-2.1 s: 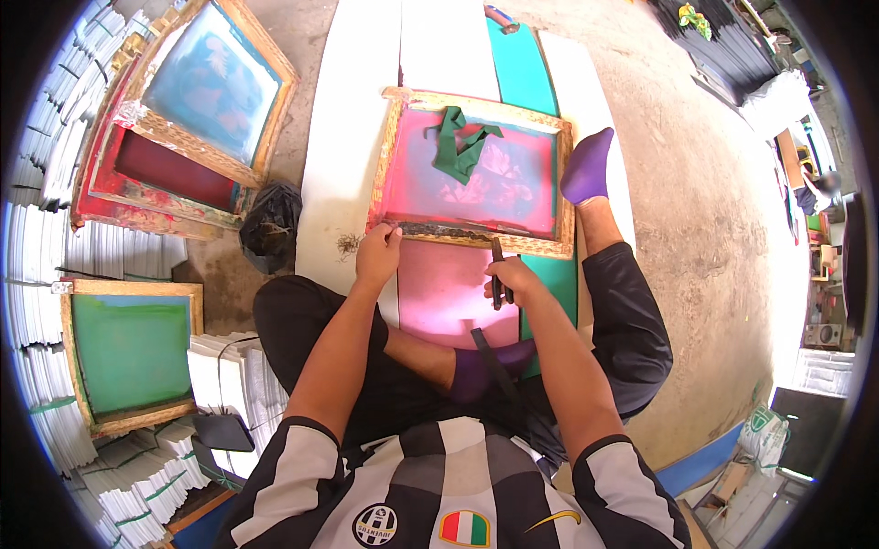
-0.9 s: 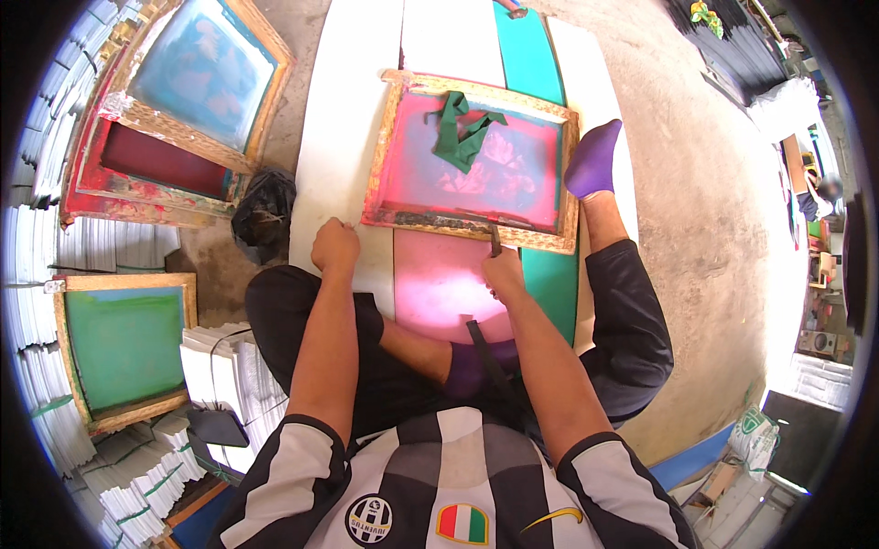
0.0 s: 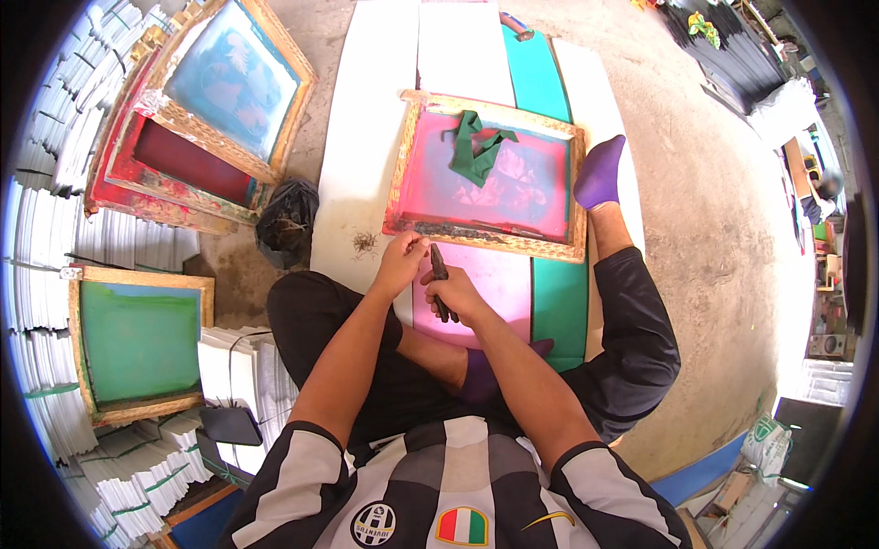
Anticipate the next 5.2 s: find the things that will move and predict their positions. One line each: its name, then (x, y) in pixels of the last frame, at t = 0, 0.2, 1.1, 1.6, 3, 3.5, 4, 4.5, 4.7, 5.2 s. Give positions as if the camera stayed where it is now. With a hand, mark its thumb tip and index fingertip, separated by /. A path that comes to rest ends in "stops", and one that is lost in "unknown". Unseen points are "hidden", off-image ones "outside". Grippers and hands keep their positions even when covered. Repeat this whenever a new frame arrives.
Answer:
dark metal pliers: (439, 272) (436, 270) (501, 263) (502, 257) (452, 285) (475, 277) (499, 260) (499, 253) (500, 256) (478, 275)
left hand: (425, 240)/(425, 246) (422, 237)/(423, 245) (379, 234)/(377, 222) (384, 236)/(384, 224) (433, 261)/(433, 259) (384, 244)/(379, 244) (369, 242)/(358, 241) (382, 240)/(382, 236) (383, 239)/(382, 237) (415, 242)/(413, 230)
right hand: (430, 289)/(425, 283) (426, 286)/(421, 274) (489, 268)/(491, 273) (497, 268)/(497, 274) (446, 301)/(439, 287) (465, 290)/(464, 279) (490, 268)/(493, 267) (498, 264)/(500, 264) (498, 265)/(500, 265) (471, 290)/(469, 285)

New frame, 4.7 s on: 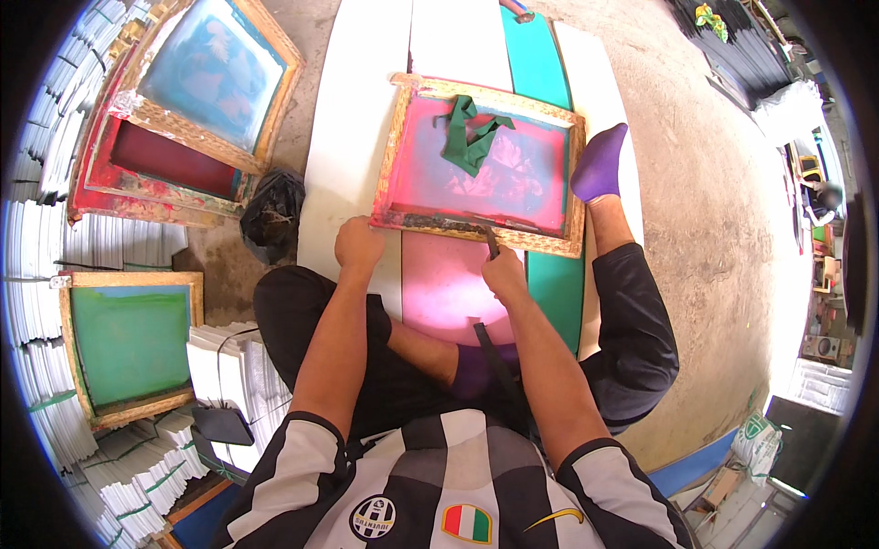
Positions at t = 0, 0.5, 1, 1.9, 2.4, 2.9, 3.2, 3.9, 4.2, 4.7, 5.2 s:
dark metal pliers: (493, 247) (470, 267) (450, 280) (492, 253) (499, 252) (491, 248) (490, 250) (452, 275) (463, 272) (485, 256) (484, 249)
left hand: (371, 230)/(371, 227) (404, 234)/(403, 221) (430, 255)/(430, 250) (354, 231)/(341, 233) (375, 226)/(367, 228) (374, 229)/(367, 229) (375, 228)/(368, 229) (435, 255)/(434, 250) (414, 242)/(410, 239) (349, 230)/(338, 232) (368, 222)/(367, 217)
right hand: (491, 257)/(493, 256) (462, 283)/(460, 277) (442, 297)/(439, 289) (481, 258)/(484, 262) (489, 256)/(491, 259) (488, 257)/(490, 265) (485, 262)/(486, 258) (449, 295)/(444, 289) (456, 283)/(452, 269) (473, 255)/(473, 262) (472, 256)/(471, 259)

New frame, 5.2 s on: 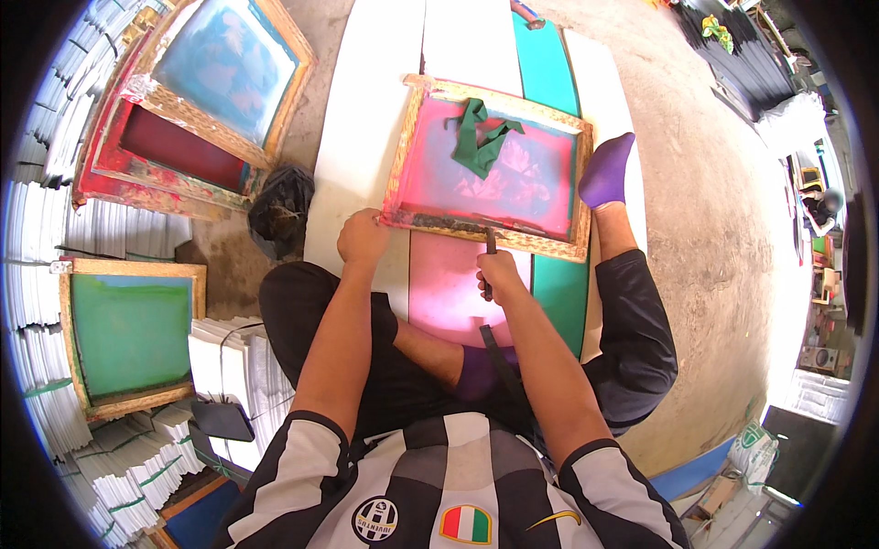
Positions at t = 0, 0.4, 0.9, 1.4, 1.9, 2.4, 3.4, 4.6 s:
dark metal pliers: (490, 253) (488, 253) (493, 258) (452, 279) (486, 263) (485, 255) (455, 280) (482, 264)
left hand: (377, 221)/(376, 217) (381, 225)/(382, 220) (392, 223)/(389, 209) (435, 253)/(436, 251) (366, 228)/(349, 227) (379, 222)/(378, 218) (437, 256)/(438, 251) (356, 225)/(349, 225)
right hand: (478, 259)/(477, 263) (482, 262)/(479, 266) (479, 270)/(477, 262) (444, 294)/(437, 281) (475, 266)/(477, 266) (474, 264)/(476, 267) (447, 295)/(445, 290) (469, 267)/(471, 271)

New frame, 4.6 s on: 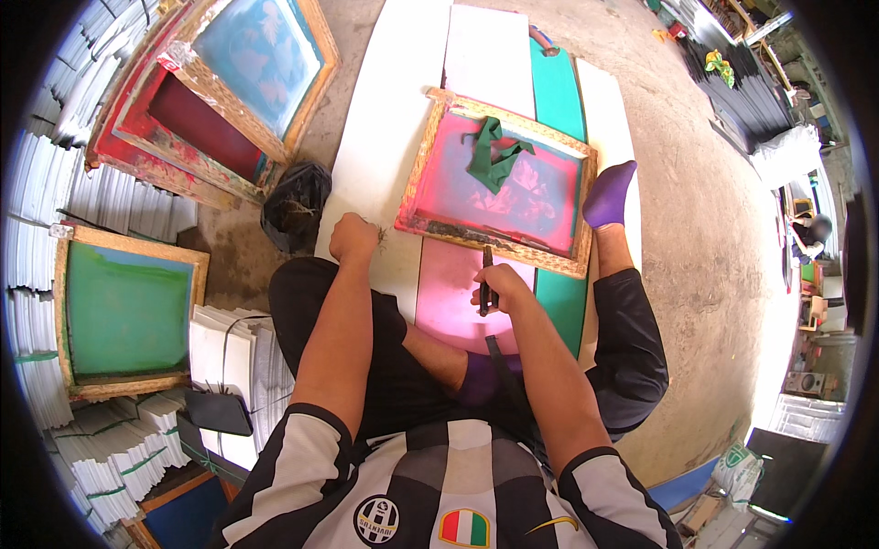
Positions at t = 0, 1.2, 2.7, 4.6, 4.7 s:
left hand: (368, 227)/(360, 227) (375, 227)/(368, 226) (389, 230)/(383, 230) (398, 223)/(388, 224) (408, 226)/(399, 225)

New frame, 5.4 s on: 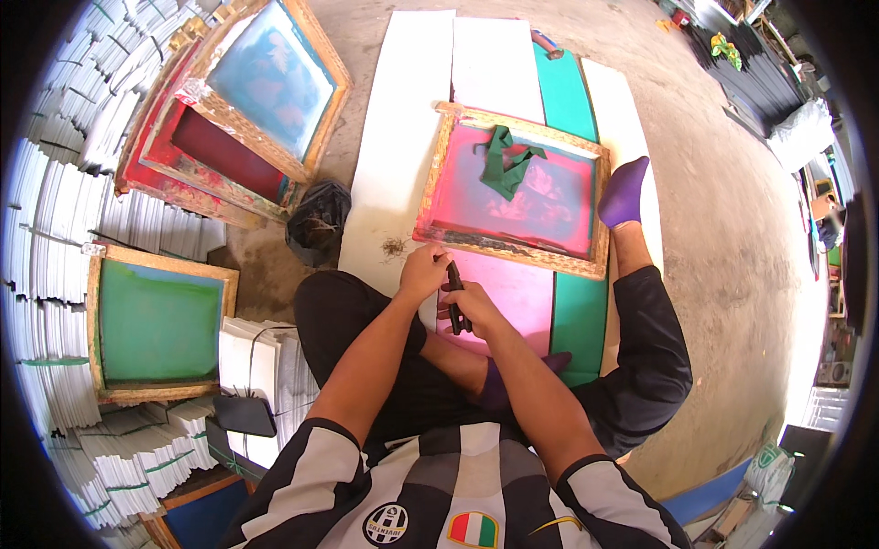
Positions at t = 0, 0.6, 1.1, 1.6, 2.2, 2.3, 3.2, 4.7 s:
dark metal pliers: (455, 288) (502, 278) (510, 274) (507, 268) (516, 278) (511, 282) (508, 284) (511, 266)
left hand: (450, 255)/(444, 257) (387, 241)/(376, 241) (397, 237)/(388, 238) (411, 238)/(405, 237) (425, 233)/(420, 227) (448, 245)/(445, 233) (418, 251)/(409, 251) (416, 234)/(409, 234)
right hand: (445, 298)/(442, 289) (490, 281)/(490, 278) (499, 274)/(498, 279) (502, 277)/(503, 280) (504, 286)/(505, 282) (498, 293)/(499, 289) (498, 292)/(495, 287) (507, 276)/(513, 282)

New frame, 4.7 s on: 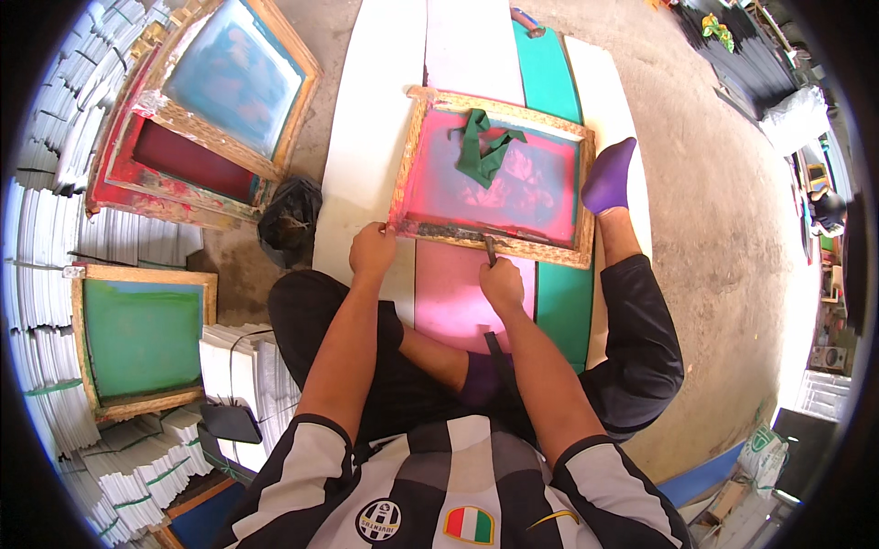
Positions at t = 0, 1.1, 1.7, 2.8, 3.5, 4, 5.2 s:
dark metal pliers: (492, 255) (485, 270) (491, 267) (481, 273) (441, 278) (455, 274) (477, 257)
left hand: (391, 227)/(384, 227) (384, 235)/(380, 237) (387, 233)/(383, 236) (365, 234)/(363, 238) (429, 247)/(427, 246) (397, 232)/(393, 237) (388, 240)/(387, 224)
right hand: (487, 267)/(494, 272) (475, 277)/(477, 282) (483, 272)/(488, 276) (469, 275)/(470, 280) (429, 284)/(432, 291) (445, 276)/(442, 274) (472, 267)/(470, 274)

